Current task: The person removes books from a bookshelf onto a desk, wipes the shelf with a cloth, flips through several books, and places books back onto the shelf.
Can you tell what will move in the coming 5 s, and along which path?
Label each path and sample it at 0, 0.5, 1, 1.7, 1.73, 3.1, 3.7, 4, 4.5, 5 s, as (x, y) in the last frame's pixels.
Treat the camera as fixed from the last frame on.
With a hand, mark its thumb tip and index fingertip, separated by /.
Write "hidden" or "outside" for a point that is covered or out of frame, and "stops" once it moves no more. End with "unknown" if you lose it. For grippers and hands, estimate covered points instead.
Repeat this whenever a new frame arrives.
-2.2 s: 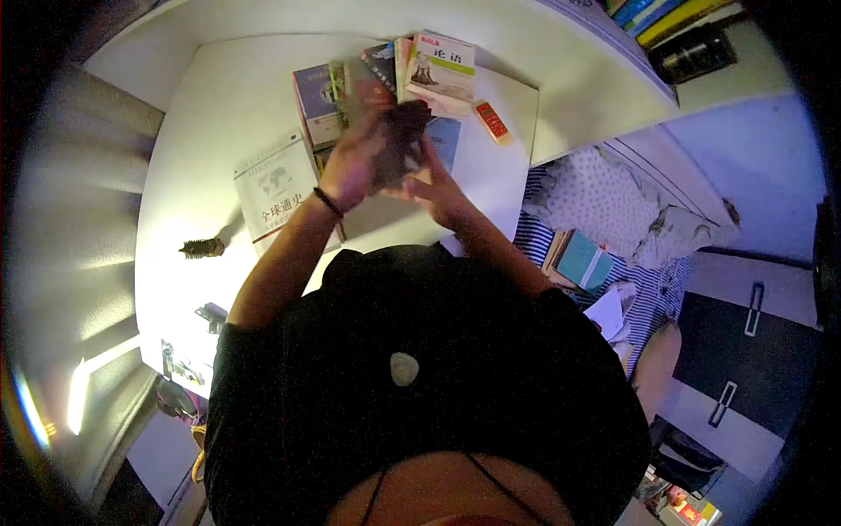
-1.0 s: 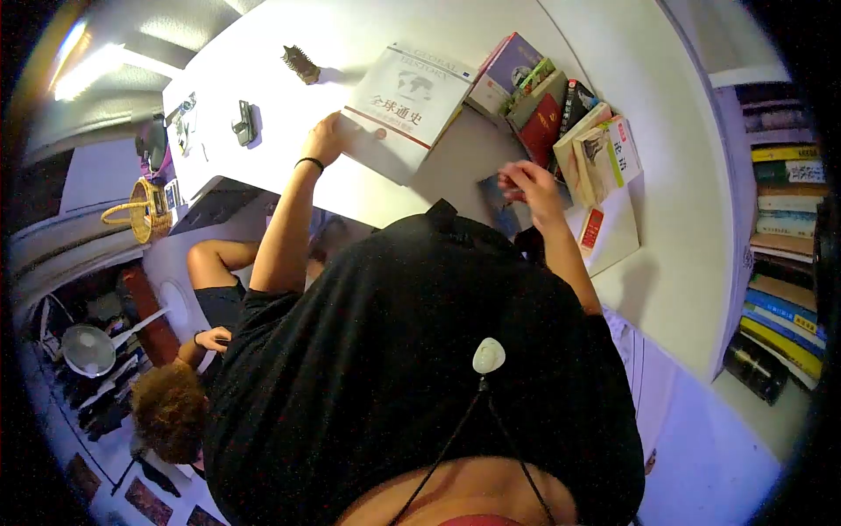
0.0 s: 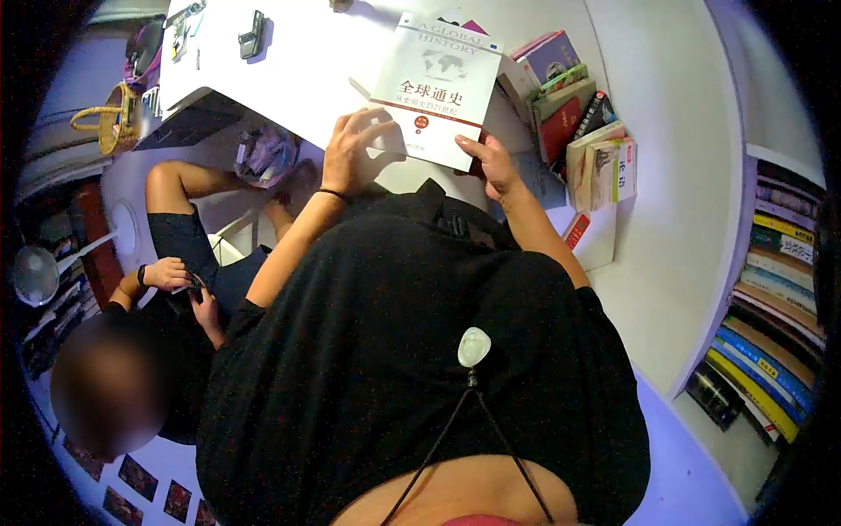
white Global History book: (435, 92) (437, 94) (403, 82) (382, 82) (380, 81) (403, 88) (397, 88) (404, 86) (416, 86) (434, 87)
left hand: (397, 152)/(394, 126) (398, 153)/(392, 132) (343, 121)/(350, 121) (320, 139)/(325, 141) (317, 139)/(322, 138) (340, 139)/(354, 136) (328, 136)/(340, 133) (331, 137)/(348, 133) (339, 135)/(355, 131) (332, 127)/(380, 146)
right hand: (459, 136)/(452, 130) (490, 121)/(457, 122) (461, 139)/(458, 130) (456, 139)/(461, 119) (456, 139)/(461, 118) (480, 129)/(469, 117) (504, 119)/(463, 116) stops

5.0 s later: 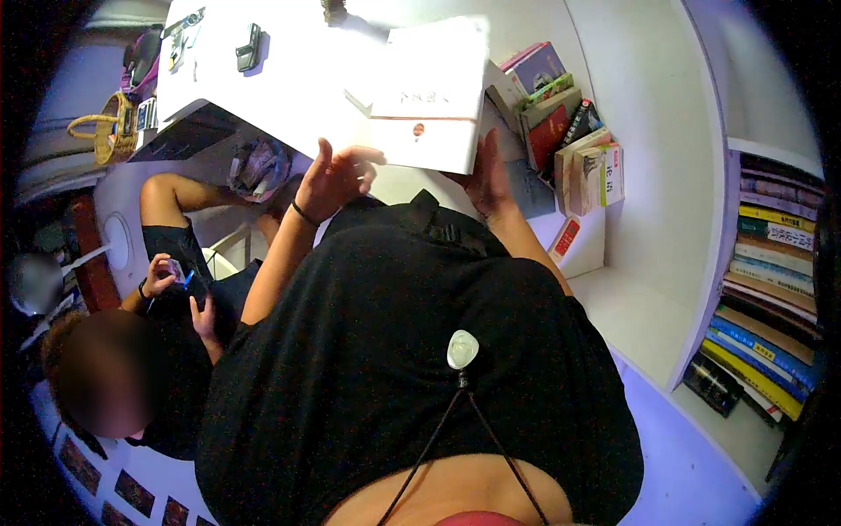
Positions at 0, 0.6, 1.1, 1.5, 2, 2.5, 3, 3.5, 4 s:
white Global History book: (427, 97) (429, 102) (489, 87) (590, 58) hidden hidden hidden hidden hidden
left hand: (330, 136)/(376, 154) (386, 145)/(384, 136) (404, 162)/(408, 103) (495, 103)/(491, 49) unknown
right hand: (495, 130)/(457, 127) (461, 144)/(461, 129) (498, 153)/(501, 121) (556, 135)/(570, 104) (743, 205)/(753, 200) (734, 190)/(742, 188) stops

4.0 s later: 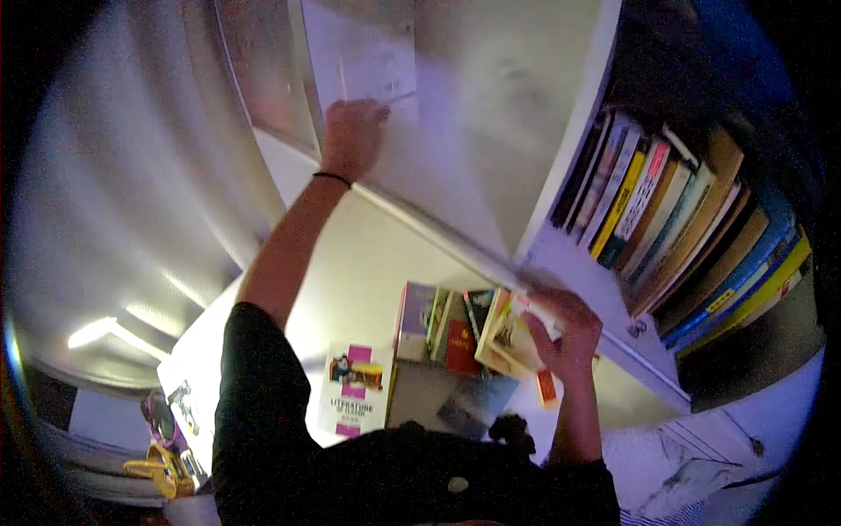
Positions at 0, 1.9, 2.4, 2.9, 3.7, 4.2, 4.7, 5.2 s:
white and magenta Literature of Classic book: (355, 391) (355, 391) (355, 392) (354, 397) (363, 411) (362, 415) (366, 410) (358, 420)
left hand: (376, 129)/(380, 113) (307, 194)/(317, 184) (325, 413)/(313, 396) (341, 420)/(320, 407) (369, 456)/(338, 440) (377, 466)/(346, 445) (370, 462)/(346, 446) (368, 460)/(344, 448)
right hand: (530, 315)/(537, 297) (524, 312)/(531, 295) (525, 307)/(526, 294) (515, 320)/(522, 308) (406, 425)/(401, 419) (407, 425)/(403, 420) (413, 419)/(407, 414) (387, 423)/(388, 427)

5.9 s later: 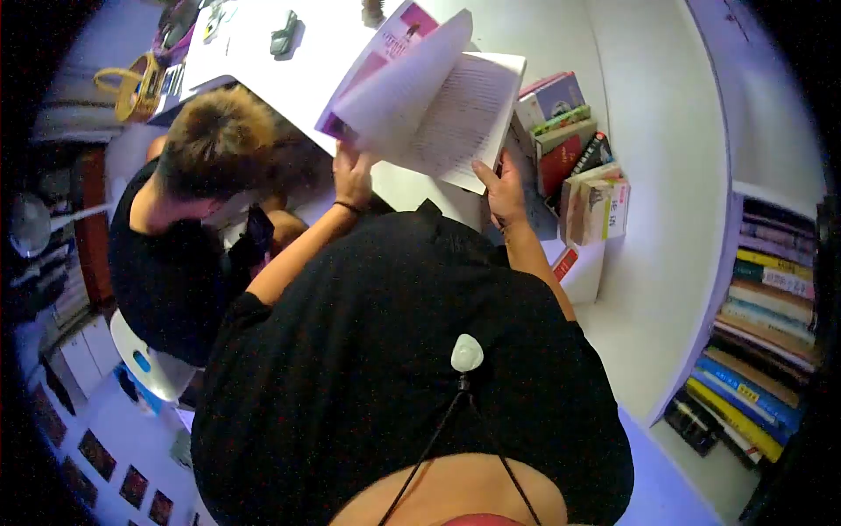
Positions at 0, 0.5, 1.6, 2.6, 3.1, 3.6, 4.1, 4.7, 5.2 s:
white and magenta Literature of Classic book: (427, 103) (465, 118) (468, 114) (467, 119) (437, 108) (418, 101) (411, 91) (442, 105) (440, 90)
left hand: (370, 150)/(366, 133) (372, 135)/(377, 115) (381, 116)/(394, 123) (384, 124)/(395, 128) (375, 121)/(387, 122) (357, 115)/(371, 113) (355, 102)/(345, 74) (372, 131)/(379, 137) (401, 146)/(412, 133)
right hand: (478, 161)/(483, 144) (519, 173)/(526, 154) (524, 160)/(510, 150) (544, 167)/(515, 153) (532, 160)/(503, 147) (520, 144)/(486, 133) (517, 143)/(484, 137) (489, 142)/(474, 132) (485, 137)/(481, 126)

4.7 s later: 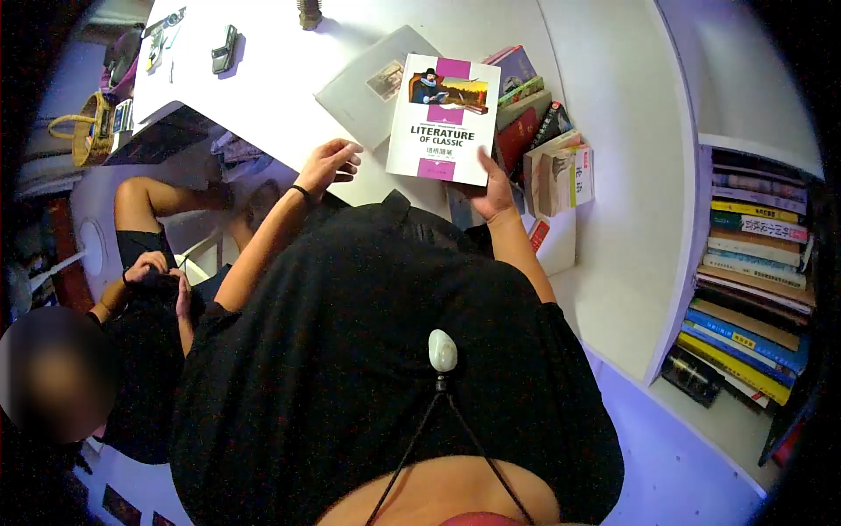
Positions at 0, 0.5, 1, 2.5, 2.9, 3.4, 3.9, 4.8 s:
white and magenta Literature of Classic book: (444, 120) (442, 102) (438, 105) (368, 114) stops
gray book with a sepia photo: (372, 85) (372, 85) (372, 85) (443, 97) (485, 109) (651, 104) hidden hidden
left hand: (357, 146)/(363, 151) (393, 161)/(399, 143) (397, 165)/(392, 139) (386, 106)/(368, 90) (421, 126)/(418, 104) (576, 107)/(571, 61) unknown
right hand: (482, 146)/(462, 135) (479, 142)/(470, 129) (478, 140)/(465, 125) (523, 202)/(514, 204) (528, 170)/(514, 159) (621, 171)/(631, 128) (725, 234)/(735, 230) (724, 225)/(732, 221)

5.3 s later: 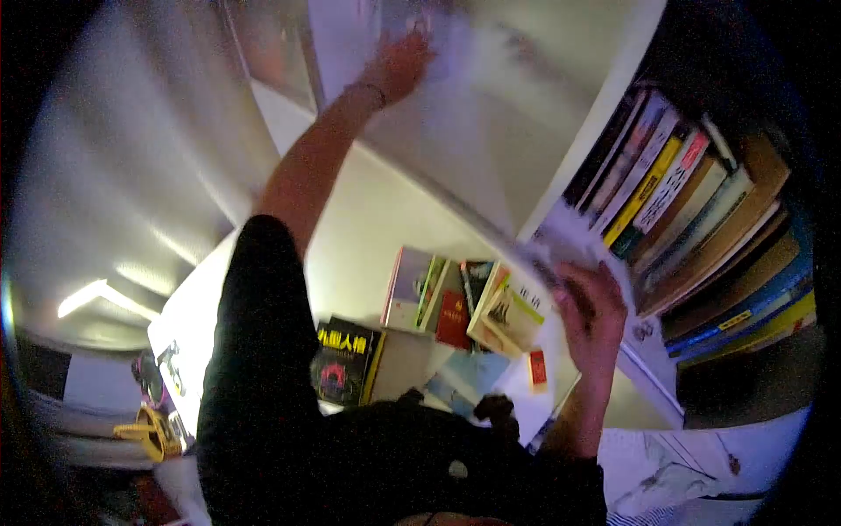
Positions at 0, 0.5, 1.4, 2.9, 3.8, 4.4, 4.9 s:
black book with yellow title and pink diagram: (340, 363) (340, 363) (297, 361) (338, 357) stops
white and green Analects book: (515, 312) (515, 312) (515, 312) (518, 307) (444, 316) (407, 337) (418, 341)
left hand: (422, 71)/(426, 47) (314, 365)/(298, 343) (276, 374)/(278, 365) (324, 377)/(308, 356) (435, 334)/(428, 325) (367, 338)/(369, 343) (388, 338)/(398, 340)
right hand: (566, 292)/(568, 272) (557, 289)/(556, 267) (558, 287)/(557, 266) (523, 326)/(528, 334) (433, 350)/(433, 339) (460, 345)/(466, 338) (446, 347)/(438, 347)

